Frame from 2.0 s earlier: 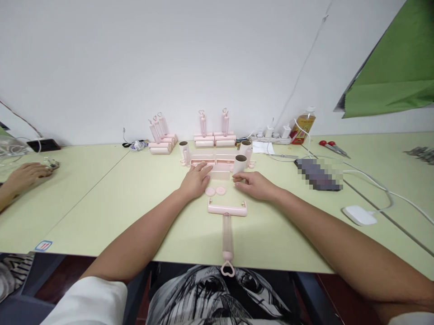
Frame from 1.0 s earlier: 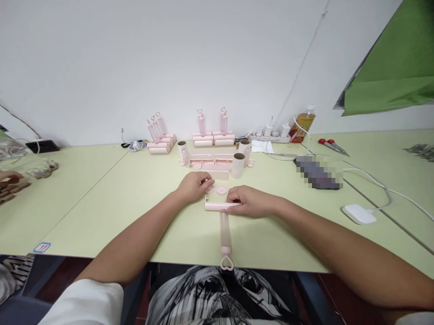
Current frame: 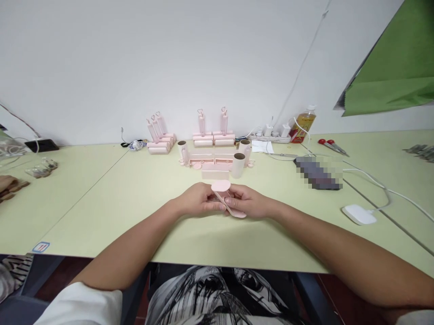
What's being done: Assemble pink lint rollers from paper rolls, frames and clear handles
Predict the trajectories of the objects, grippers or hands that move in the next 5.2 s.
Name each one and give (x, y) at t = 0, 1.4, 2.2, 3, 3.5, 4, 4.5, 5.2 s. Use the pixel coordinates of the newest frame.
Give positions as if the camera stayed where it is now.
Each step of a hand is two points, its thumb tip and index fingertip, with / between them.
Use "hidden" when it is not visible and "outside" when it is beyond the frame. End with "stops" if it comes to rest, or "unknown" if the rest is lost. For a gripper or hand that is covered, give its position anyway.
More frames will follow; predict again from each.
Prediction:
pink lint roller frame: (226, 199) (217, 177) stops
clear roller handle: hidden (201, 177) (218, 192) (238, 199) (236, 189) (238, 201) (249, 167) (244, 170)
pink heart-shaped handle cap: hidden hidden hidden hidden hidden (216, 200) (209, 190) (213, 192)
left hand: (228, 209)/(230, 209) (201, 182)/(199, 184) (214, 195)/(212, 194) (222, 203)/(216, 206) (220, 192)/(217, 191) (230, 211)/(225, 213) (220, 195)/(207, 196) (225, 195)/(216, 194)
right hand: (225, 203)/(217, 200) (231, 183)/(227, 175) (221, 194)/(224, 192) (227, 205)/(219, 203) (231, 183)/(217, 186) (227, 209)/(218, 205) (239, 175)/(241, 175) (239, 180)/(242, 179)

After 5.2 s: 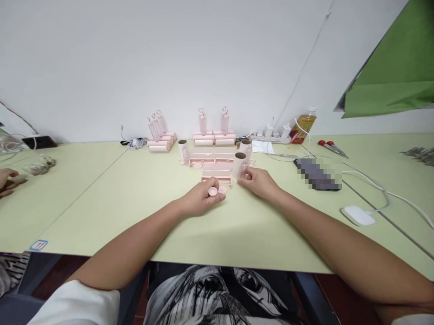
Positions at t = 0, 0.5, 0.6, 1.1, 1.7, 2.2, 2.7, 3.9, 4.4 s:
pink heart-shaped handle cap: (213, 191) (217, 192) (222, 194) (245, 176) (252, 159) (256, 156) (238, 182) stops
left hand: (225, 195)/(216, 194) (226, 194)/(229, 183) (227, 194)/(230, 179) (225, 191)/(225, 180) (223, 191)/(222, 193) (221, 188)/(221, 189) (215, 181)/(215, 185) (220, 188)/(214, 196) (223, 204)/(213, 206)
right hand: (239, 180)/(242, 179) (227, 195)/(227, 197) (223, 201)/(225, 205) (242, 178)/(248, 183) (253, 159)/(251, 160) (253, 158)/(252, 157) (240, 184)/(245, 188) (234, 196)/(242, 200) (236, 198)/(247, 199)

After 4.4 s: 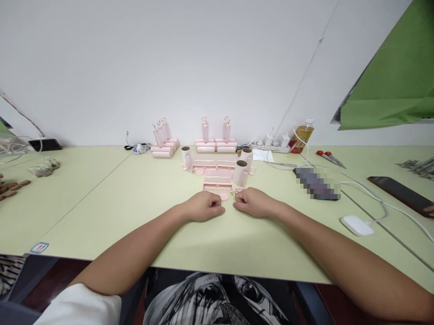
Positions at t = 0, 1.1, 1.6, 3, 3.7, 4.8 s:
white paper roll: (241, 172) (241, 172) (241, 172) (240, 184) (236, 189) (224, 178)
round pink end cap: (224, 197) (224, 197) (224, 197) hidden (222, 213) (201, 183)
left hand: (224, 210)/(213, 212) (224, 209)/(215, 211) (223, 220)/(217, 221) (224, 217)/(221, 220) (226, 212)/(227, 208) (207, 174)/(208, 175)
right hand: (237, 205)/(248, 206) (235, 204)/(245, 205) (249, 178)/(256, 183) (252, 169)/(256, 178) (249, 176)/(252, 185) (239, 186)/(240, 187)

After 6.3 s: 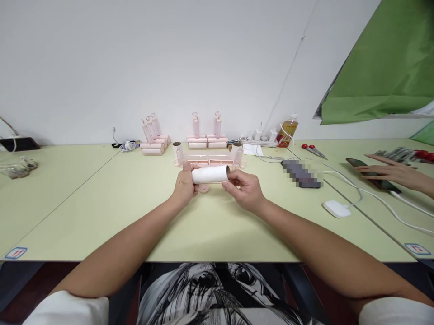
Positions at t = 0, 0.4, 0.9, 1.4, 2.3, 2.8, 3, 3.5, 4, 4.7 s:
white paper roll: (210, 174) (209, 175) (210, 175) (212, 176) (210, 173) (212, 174) (213, 174) (200, 170) (192, 171) (194, 172)
round pink end cap: (204, 189) (204, 189) (204, 189) (204, 189) (204, 189) (204, 189) (204, 189) (204, 189) (205, 191) (216, 198)
right hand: (224, 183)/(225, 182) (222, 184)/(224, 183) (221, 184)/(224, 184) (219, 181)/(217, 180) (219, 180)/(209, 181) (219, 183)/(209, 182) (218, 185)/(209, 183) (221, 188)/(215, 179) (210, 205)/(200, 192) (216, 202)/(210, 201)

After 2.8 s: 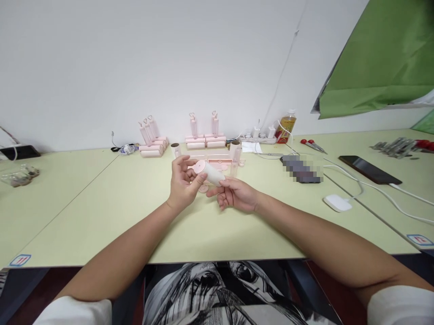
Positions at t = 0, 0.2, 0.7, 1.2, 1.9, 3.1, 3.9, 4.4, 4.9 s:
white paper roll: (210, 173) (211, 173) (198, 170) (191, 172) (193, 173) (194, 170) (205, 173) (215, 186) (214, 183)
round pink end cap: (203, 189) (203, 189) (203, 189) (205, 190) (216, 197) (214, 182) (224, 173) (222, 172) (220, 169)
left hand: (206, 176)/(193, 162) (208, 178)/(198, 164) (199, 168)/(185, 155) (188, 159)/(182, 159) (191, 160)/(185, 160) (193, 162)/(185, 158) (204, 169)/(199, 172) (224, 196)/(220, 192) (221, 191)/(220, 184)
right hand: (218, 182)/(208, 182) (217, 184)/(209, 183) (220, 187)/(214, 179) (211, 204)/(200, 192) (216, 202)/(210, 201) (213, 189)/(219, 187) (222, 177)/(227, 177) (225, 179)/(223, 174) (221, 184)/(220, 162)

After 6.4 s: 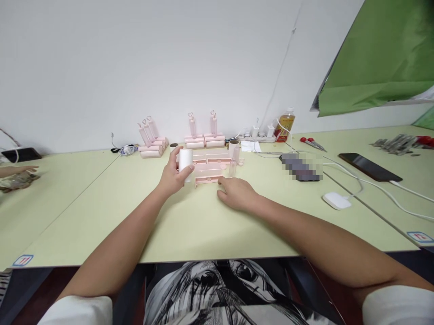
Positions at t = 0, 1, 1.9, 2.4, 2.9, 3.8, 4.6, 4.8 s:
pink lint roller frame: (209, 181) (203, 189) (206, 202) (207, 208) (208, 210) (209, 205) (212, 193) (209, 197)
white paper roll: (185, 165) (190, 171) (197, 183) (199, 191) (202, 196) (202, 191) (206, 184) (206, 186)
left hand: (193, 167)/(183, 148) (197, 170)/(189, 158) (204, 181)/(203, 174) (206, 192)/(207, 182) (210, 199)/(211, 188) (204, 197)/(212, 175) (206, 195)/(212, 168) (206, 197)/(214, 173)
right hand: (221, 190)/(221, 186) (220, 194)/(217, 192) (219, 194)/(217, 192) (217, 199)/(217, 198) (217, 197)/(220, 197) (214, 185)/(212, 182) (219, 179)/(212, 172) (214, 187)/(210, 180)

